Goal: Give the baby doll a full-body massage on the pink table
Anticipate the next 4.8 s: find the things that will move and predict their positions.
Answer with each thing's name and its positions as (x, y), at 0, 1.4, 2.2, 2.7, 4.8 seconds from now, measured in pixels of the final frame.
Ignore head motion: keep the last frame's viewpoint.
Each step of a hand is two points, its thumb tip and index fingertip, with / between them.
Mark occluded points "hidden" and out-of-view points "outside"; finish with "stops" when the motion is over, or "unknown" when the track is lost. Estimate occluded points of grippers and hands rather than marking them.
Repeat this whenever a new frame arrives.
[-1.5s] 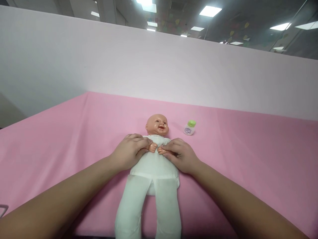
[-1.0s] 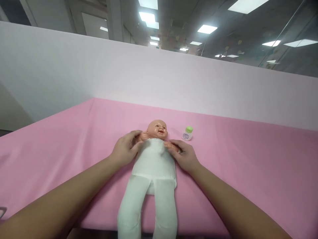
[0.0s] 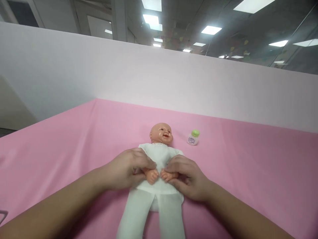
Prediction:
baby doll in white bodysuit: (159, 179) (157, 176) (158, 167) (159, 162) (158, 165)
left hand: (149, 175)/(159, 175) (123, 134)/(118, 129) (124, 133)/(125, 134) (128, 135)/(126, 132) (109, 139)/(109, 134)
right hand: (170, 181)/(165, 176) (191, 142)/(189, 140) (189, 141)/(187, 138) (192, 142)/(197, 140) unknown

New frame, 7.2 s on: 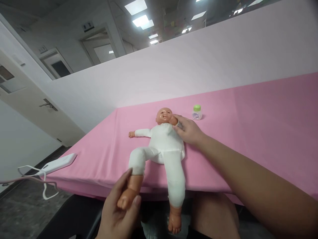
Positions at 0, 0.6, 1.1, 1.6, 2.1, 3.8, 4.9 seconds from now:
left hand: (137, 197)/(126, 170) (154, 135)/(152, 130) (130, 172)/(124, 156) (129, 200)/(125, 180) (150, 154)/(147, 140) (122, 183)/(118, 166) (152, 147)/(148, 139)
right hand: (174, 127)/(170, 115) (166, 139)/(161, 134) (183, 115)/(183, 115) (193, 119)/(195, 117) (170, 130)/(164, 123) (199, 115)/(202, 113) (167, 134)/(169, 132)

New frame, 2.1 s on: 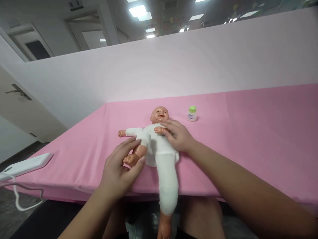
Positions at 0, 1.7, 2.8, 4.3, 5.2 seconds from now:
left hand: (143, 158)/(140, 141) (108, 192)/(104, 172) (145, 149)/(141, 139) (141, 152)/(138, 138) (132, 176)/(127, 157)
right hand: (165, 131)/(159, 123) (194, 116)/(197, 115) (162, 135)/(163, 133) (166, 133)/(160, 125) unknown

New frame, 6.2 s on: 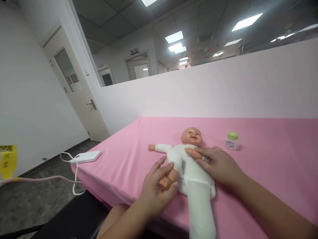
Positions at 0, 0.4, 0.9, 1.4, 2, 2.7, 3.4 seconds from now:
left hand: (173, 183)/(172, 165) (179, 181)/(177, 163) (154, 203)/(151, 179) (145, 214)/(146, 189) (177, 164)/(175, 155) (149, 202)/(150, 183) (160, 183)/(158, 169)
right hand: (198, 159)/(192, 150) (197, 159)/(191, 155) (225, 142)/(226, 143) (223, 144)/(229, 141) (195, 159)/(189, 155) (229, 145)/(232, 145) (214, 146)/(217, 139)

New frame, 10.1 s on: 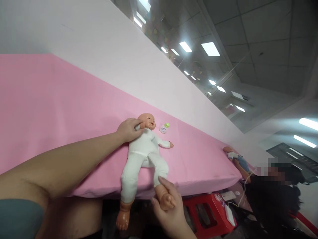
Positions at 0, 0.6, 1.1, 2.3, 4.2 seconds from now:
left hand: (145, 130)/(144, 125) (145, 135)/(150, 129) (145, 135)/(150, 128) (143, 133)/(148, 126) (141, 122)/(141, 118)
right hand: (155, 199)/(161, 178) (150, 158)/(153, 147) (151, 158)/(154, 147) (153, 160)/(155, 147) (162, 199)/(162, 175)

